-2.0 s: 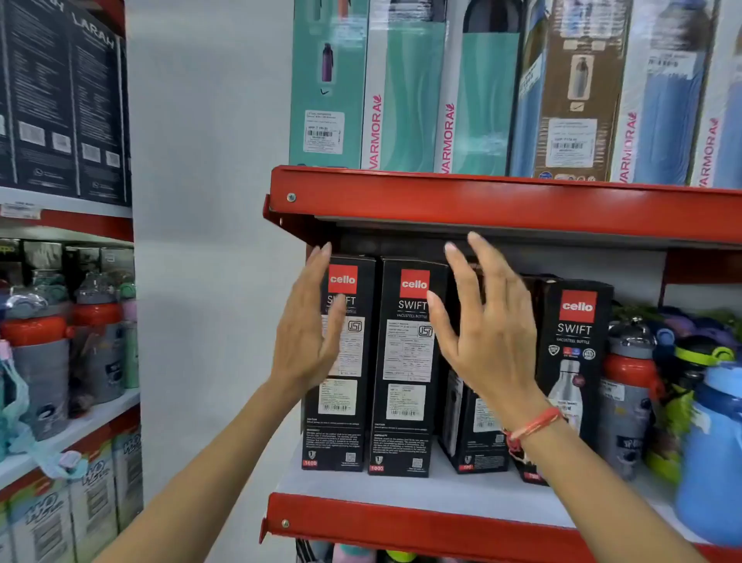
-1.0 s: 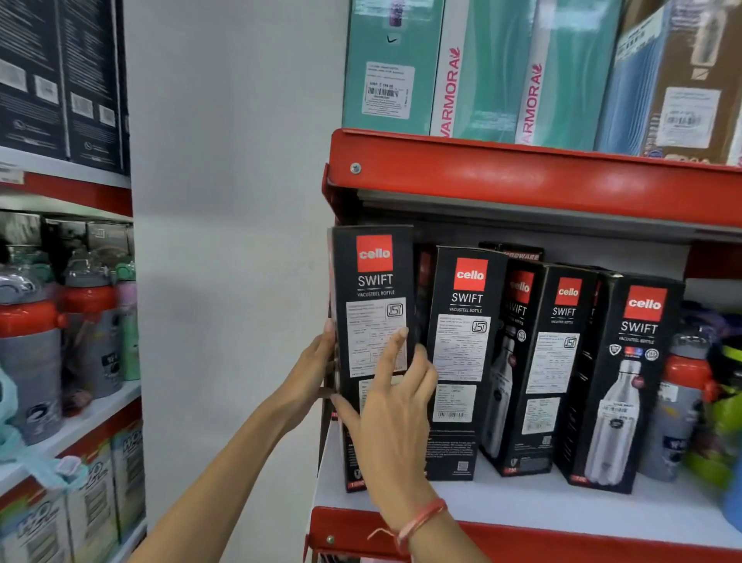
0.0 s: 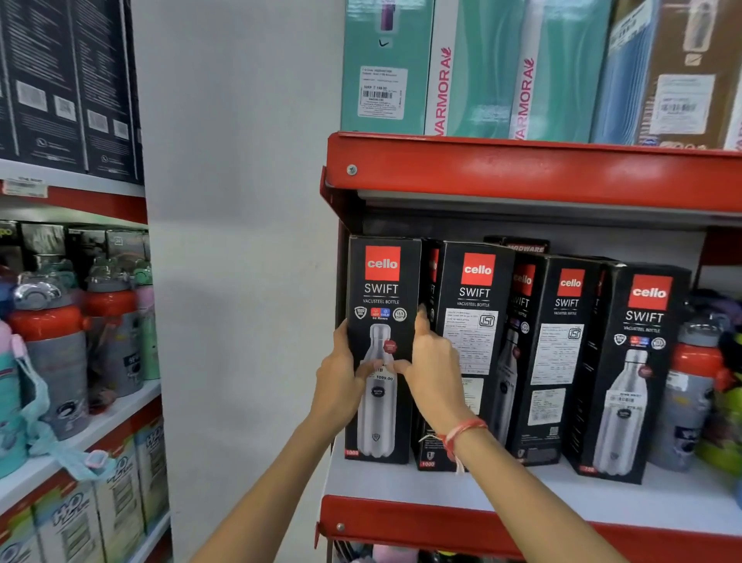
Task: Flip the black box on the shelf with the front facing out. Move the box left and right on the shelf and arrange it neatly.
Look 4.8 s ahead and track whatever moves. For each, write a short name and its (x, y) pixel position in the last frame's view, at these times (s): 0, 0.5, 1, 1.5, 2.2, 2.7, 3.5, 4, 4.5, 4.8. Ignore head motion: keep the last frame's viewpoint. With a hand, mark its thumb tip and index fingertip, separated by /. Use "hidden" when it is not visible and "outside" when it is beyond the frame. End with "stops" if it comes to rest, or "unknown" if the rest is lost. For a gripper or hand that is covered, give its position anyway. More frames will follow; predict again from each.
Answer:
black Cello Swift bottle box: (467, 354) (462, 355) (498, 362) (477, 357) (470, 353) stops
left hand: (375, 359)/(351, 319) (383, 360)/(352, 323) (469, 381)/(434, 331) (486, 380)/(440, 314) (458, 372)/(432, 312) (480, 368)/(475, 315) (541, 384)/(518, 313) (535, 381)/(514, 321) (521, 385)/(509, 320) (519, 388)/(513, 320)
right hand: (388, 356)/(424, 300) (417, 358)/(494, 306) (503, 382)/(567, 279) (500, 369)/(530, 268) (528, 335)/(561, 303) (512, 361)/(589, 304) (568, 373)/(597, 295) (567, 374)/(594, 308) (568, 386)/(610, 313) (565, 387)/(606, 316)

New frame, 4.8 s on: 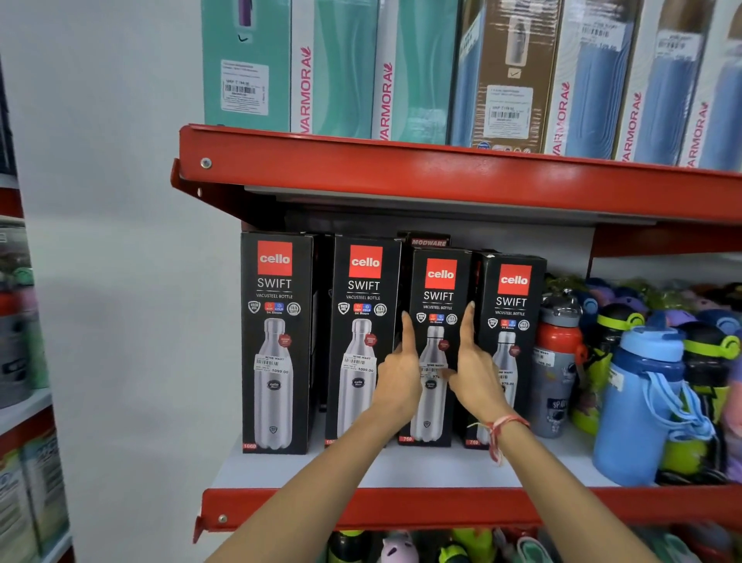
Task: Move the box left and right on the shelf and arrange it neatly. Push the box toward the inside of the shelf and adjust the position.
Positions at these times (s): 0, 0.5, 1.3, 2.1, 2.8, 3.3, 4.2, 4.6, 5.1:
black Cello Swift bottle box: (275, 342) (275, 342) (262, 348) (264, 359) stops
black Cello Swift bottle box: (362, 341) (362, 341) (362, 341) (362, 341) (361, 343) (360, 355) (366, 358) stops
smaller black Cello Swift bottle box: (435, 346) (434, 344) (434, 344) (434, 344) (434, 344) (434, 344) (435, 345) (444, 358) (457, 368)
left hand: (405, 372)/(400, 309) (347, 358)/(351, 340) (209, 408)/(237, 381) (213, 445)/(222, 406) (334, 407)/(330, 395) (289, 452)/(310, 440) (425, 391)/(412, 385) (401, 428)/(399, 420) (421, 447)/(414, 439)
right hand: (449, 369)/(477, 303) (370, 355)/(378, 318) (266, 416)/(303, 370) (319, 434)/(338, 393) (372, 410)/(390, 386) (392, 445)/(395, 414) (451, 393)/(449, 392) (483, 416)/(459, 421) (493, 431)/(472, 451)

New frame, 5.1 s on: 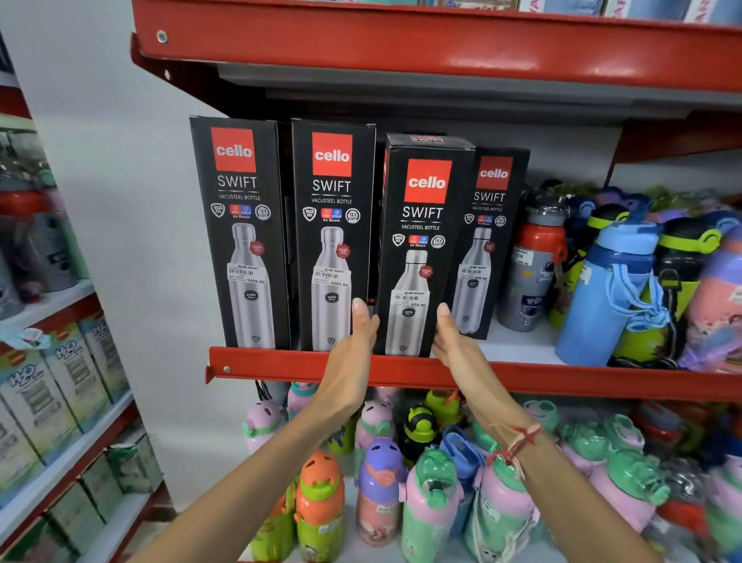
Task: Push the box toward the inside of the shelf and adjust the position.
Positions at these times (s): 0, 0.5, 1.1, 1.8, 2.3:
smaller black Cello Swift bottle box: (483, 243) (483, 243) (483, 243) (488, 256) (491, 263)
left hand: (361, 302)/(378, 313) (356, 295)/(374, 309) (465, 287)/(465, 282) (444, 289)/(443, 310) (437, 275)/(440, 286)
right hand: (439, 301)/(435, 329) (436, 300)/(425, 324) (503, 280)/(494, 284) (513, 296)/(498, 291) (516, 283)/(520, 268)

